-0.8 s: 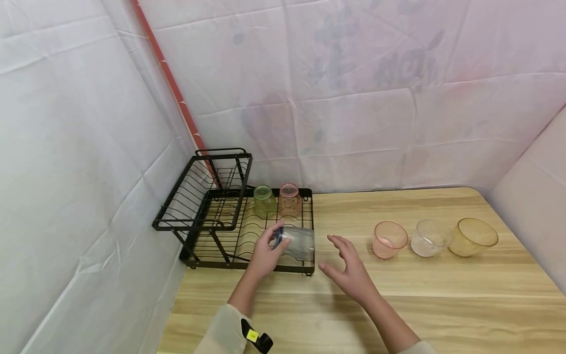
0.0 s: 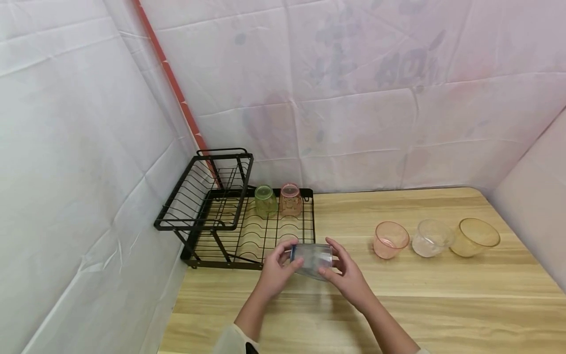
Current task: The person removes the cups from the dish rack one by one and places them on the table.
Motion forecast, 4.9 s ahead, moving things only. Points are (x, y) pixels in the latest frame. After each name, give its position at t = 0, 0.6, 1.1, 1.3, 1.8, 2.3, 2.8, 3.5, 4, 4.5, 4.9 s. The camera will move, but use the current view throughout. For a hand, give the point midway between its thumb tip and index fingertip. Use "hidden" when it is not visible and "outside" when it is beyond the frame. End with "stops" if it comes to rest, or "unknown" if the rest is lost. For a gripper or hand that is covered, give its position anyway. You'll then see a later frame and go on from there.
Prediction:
blue translucent cup: (311, 260) (315, 261) (319, 263) (323, 263) (337, 265) (342, 258) (343, 255) (343, 243) (344, 242) (343, 239) (343, 237)
left hand: (310, 253) (315, 262) (320, 265) (324, 266) (306, 232) (288, 206) (285, 198) (281, 199) (280, 198) (281, 198) (281, 205)
right hand: (332, 256) (336, 257) (335, 259) (336, 260) (345, 260) (343, 261) (344, 257) (345, 247) (345, 245) (346, 242) (345, 239)

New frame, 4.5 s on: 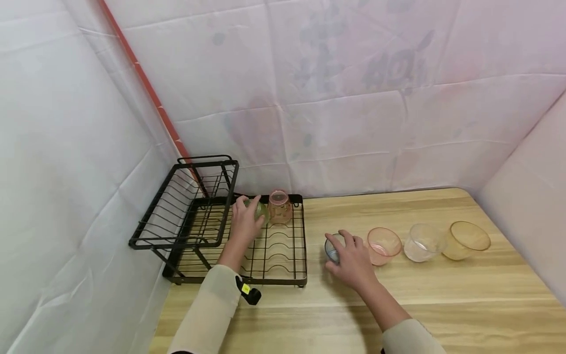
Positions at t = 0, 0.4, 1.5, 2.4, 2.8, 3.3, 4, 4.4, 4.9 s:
green translucent cup: (256, 210) (256, 217) (282, 251) (296, 268) (300, 271) (315, 274) (328, 294) (341, 298) (356, 296)
left hand: (269, 206) (270, 214) (281, 239) (295, 259) (298, 263) (310, 268) (332, 279) (324, 265) (292, 220)
right hand: (338, 250) (338, 248) (323, 250) (313, 258) (315, 261) (322, 267) (327, 291) (340, 298) (354, 298)

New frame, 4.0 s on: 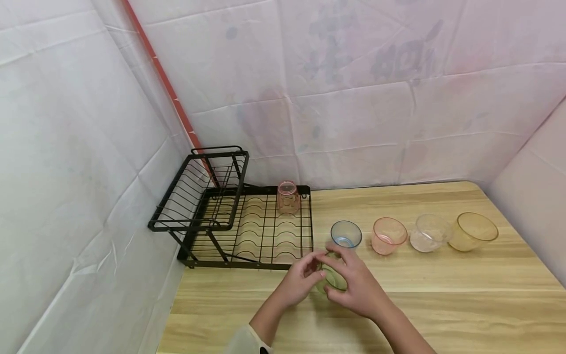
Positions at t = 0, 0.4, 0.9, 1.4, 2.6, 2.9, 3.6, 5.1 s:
green translucent cup: (332, 275) (344, 279) (359, 279) (365, 275) (366, 268) (366, 268) (368, 268) (372, 272)
pale pink translucent cup: (287, 197) (287, 197) (287, 197) (290, 197) (289, 198) (289, 199) (293, 205) (314, 264)
left hand: (336, 265) (329, 252) (299, 209) (304, 198) (306, 195) (304, 197) (307, 199) (312, 260)
right hand: (331, 275) (343, 282) (357, 283) (364, 278) (365, 273) (365, 272) (367, 271) (335, 266)

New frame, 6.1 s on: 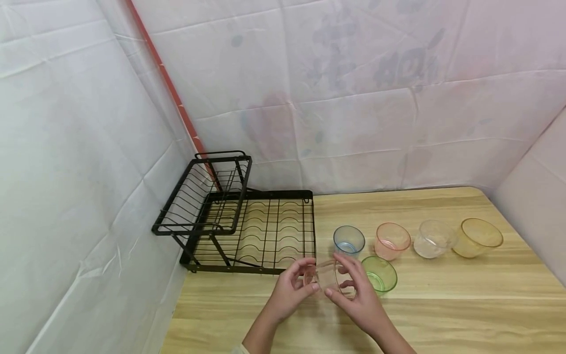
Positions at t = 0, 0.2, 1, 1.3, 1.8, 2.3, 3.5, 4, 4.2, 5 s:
pale pink translucent cup: (325, 276) (329, 279) (331, 284) (337, 292) (367, 319) (404, 320) (430, 283) (428, 279) (428, 276) (421, 269)
left hand: (327, 276) (331, 278) (336, 281) (340, 284) (336, 278) (395, 310) (323, 257) (340, 270) (371, 283) (388, 291)
right hand: (340, 275) (338, 277) (336, 284) (339, 295) (365, 322) (408, 318) (435, 276) (433, 271) (433, 271) (423, 267)

